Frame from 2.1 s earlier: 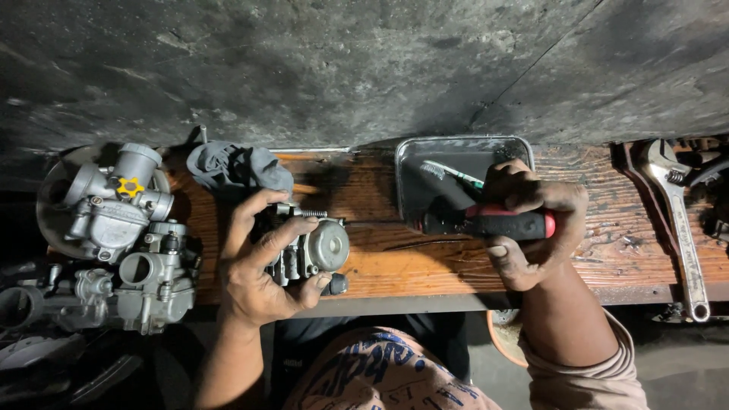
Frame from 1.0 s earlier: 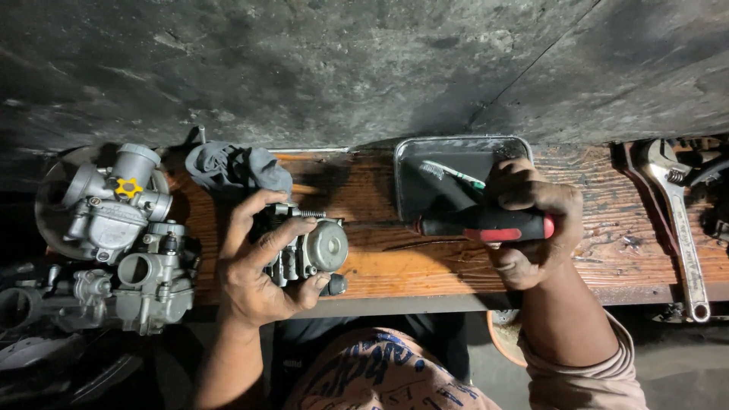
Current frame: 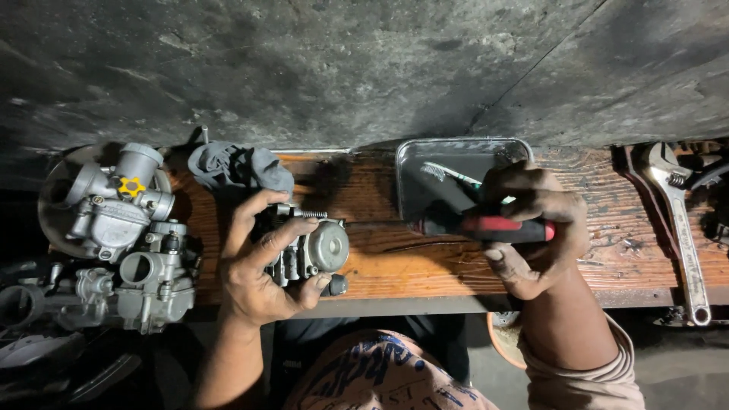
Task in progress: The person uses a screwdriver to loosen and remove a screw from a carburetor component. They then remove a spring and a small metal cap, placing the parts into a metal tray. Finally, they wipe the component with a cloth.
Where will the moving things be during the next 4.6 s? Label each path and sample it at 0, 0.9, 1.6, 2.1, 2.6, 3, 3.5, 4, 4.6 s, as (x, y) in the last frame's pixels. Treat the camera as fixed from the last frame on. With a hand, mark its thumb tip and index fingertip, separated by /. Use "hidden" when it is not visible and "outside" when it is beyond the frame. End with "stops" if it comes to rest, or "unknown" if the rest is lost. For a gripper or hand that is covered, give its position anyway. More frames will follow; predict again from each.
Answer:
right hand: (495, 246)/(504, 222) (502, 252)/(520, 201) (506, 242)/(516, 203) (495, 247)/(507, 228) (496, 236)/(516, 200) (497, 250)/(514, 211) (493, 256)/(498, 233) (509, 241)/(513, 202) (507, 245)/(514, 210)

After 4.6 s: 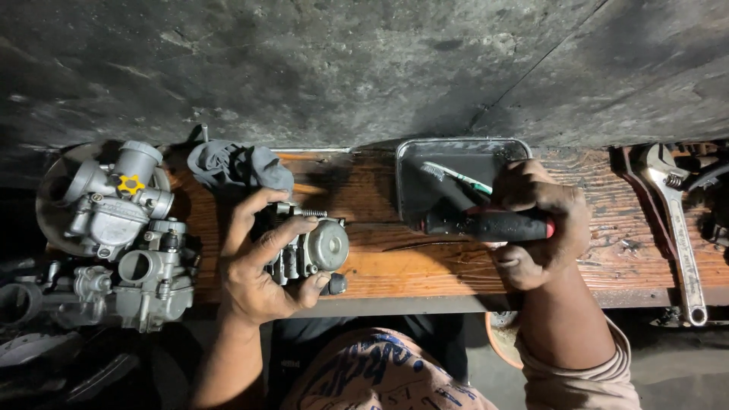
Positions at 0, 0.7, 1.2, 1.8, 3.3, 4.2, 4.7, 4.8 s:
right hand: (506, 245)/(514, 210) (508, 249)/(521, 207) (494, 250)/(520, 208) (505, 257)/(533, 227) (505, 256)/(530, 201) (502, 245)/(523, 214) (508, 236)/(519, 200) (505, 242)/(526, 206)

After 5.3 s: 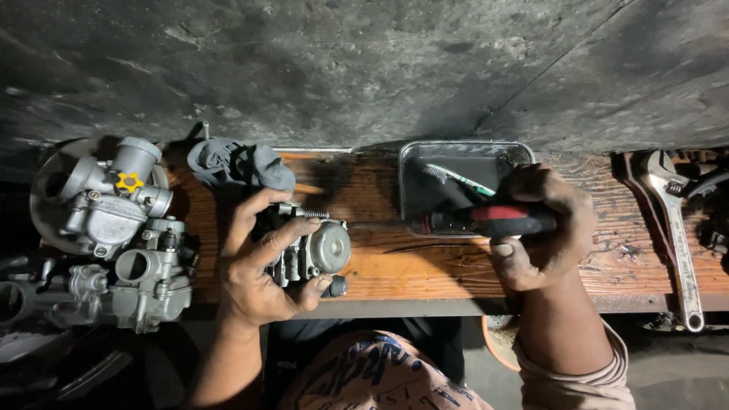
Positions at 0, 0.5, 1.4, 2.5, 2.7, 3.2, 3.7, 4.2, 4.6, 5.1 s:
right hand: (504, 240)/(536, 194) (501, 252)/(527, 220) (507, 250)/(534, 205) (504, 255)/(523, 217) (506, 260)/(525, 213) (504, 260)/(523, 223) (505, 261)/(530, 221) (506, 255)/(539, 217) (509, 254)/(533, 212) (507, 261)/(523, 214)

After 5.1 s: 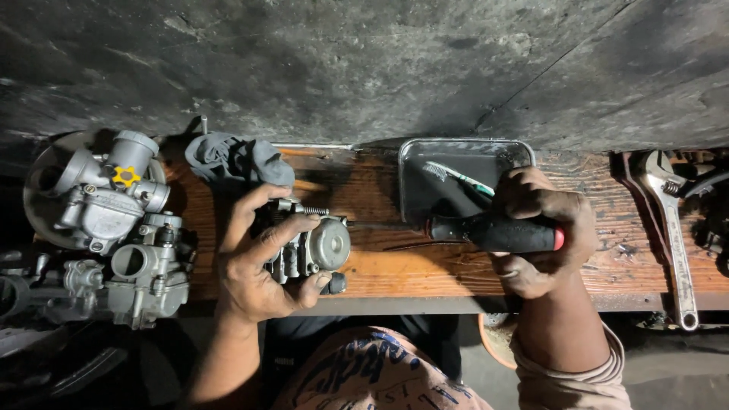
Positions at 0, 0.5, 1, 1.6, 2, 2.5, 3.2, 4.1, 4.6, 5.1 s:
red and black screwdriver: (472, 230) (471, 237) (469, 236) (467, 224) (470, 224) (464, 204) (491, 190) (450, 187) (396, 186) (405, 241)
carburetor body with spring-loaded adjuster: (302, 244) (302, 243) (301, 244) (301, 244) (299, 247) (296, 246) (294, 245) (293, 245) (294, 247) (291, 254)
small metal screw: (344, 221) (344, 220) (343, 221) (344, 220) (342, 222) (346, 203) (379, 191) hidden hidden hidden
right hand: (508, 260)/(524, 213) (506, 268)/(521, 219) (508, 265)/(511, 229) (510, 254)/(538, 208) (502, 239)/(539, 209) (502, 214)/(536, 184) (536, 189)/(570, 178) (487, 185)/(521, 169) (421, 197)/(455, 164) (390, 230)/(412, 207)

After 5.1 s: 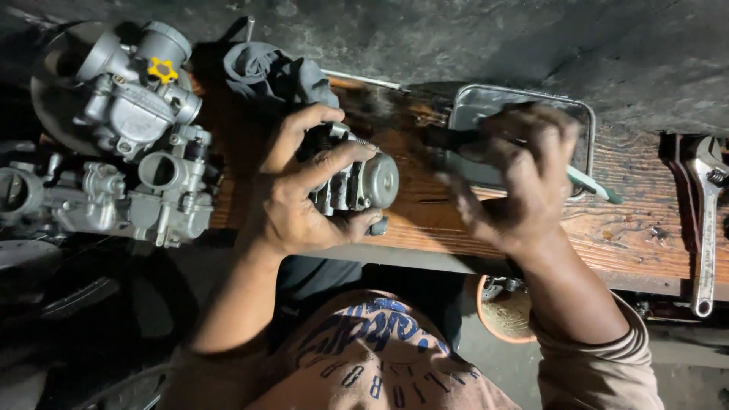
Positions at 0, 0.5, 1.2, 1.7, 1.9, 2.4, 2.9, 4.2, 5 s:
round metal cap: (382, 181) hidden hidden (380, 176) (379, 174) (377, 167) (383, 161) (445, 159) (475, 155)
long coil spring: hidden hidden hidden hidden hidden hidden hidden (395, 166) (418, 167)
right hand: (449, 171)/(481, 146) (377, 218)/(381, 189) (405, 199)/(399, 185) (446, 137)/(449, 125) (469, 130)/(453, 103) (451, 123)/(434, 112) (432, 126)/(422, 106) (444, 188)/(427, 134) (481, 200)/(448, 145)

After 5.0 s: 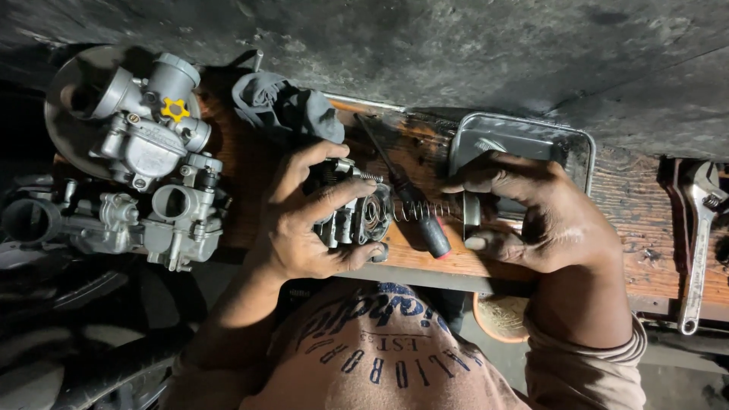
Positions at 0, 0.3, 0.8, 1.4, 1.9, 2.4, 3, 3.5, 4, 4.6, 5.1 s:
round metal cap: (472, 214) (508, 176) (510, 159) (480, 179) stops
long coil spring: (417, 211) (425, 208) (424, 207) (427, 208) (431, 209) (436, 208) (442, 167) (448, 131) stops
right hand: (476, 248)/(447, 188) (508, 198)/(506, 159) (482, 164)/(496, 150) (544, 109)/(552, 124) (507, 153)/(601, 121) (460, 217)/(473, 205) (505, 194)/(520, 195) (450, 200)/(465, 186) (430, 189)/(439, 176) (427, 202)/(442, 178) (390, 243)/(381, 211)

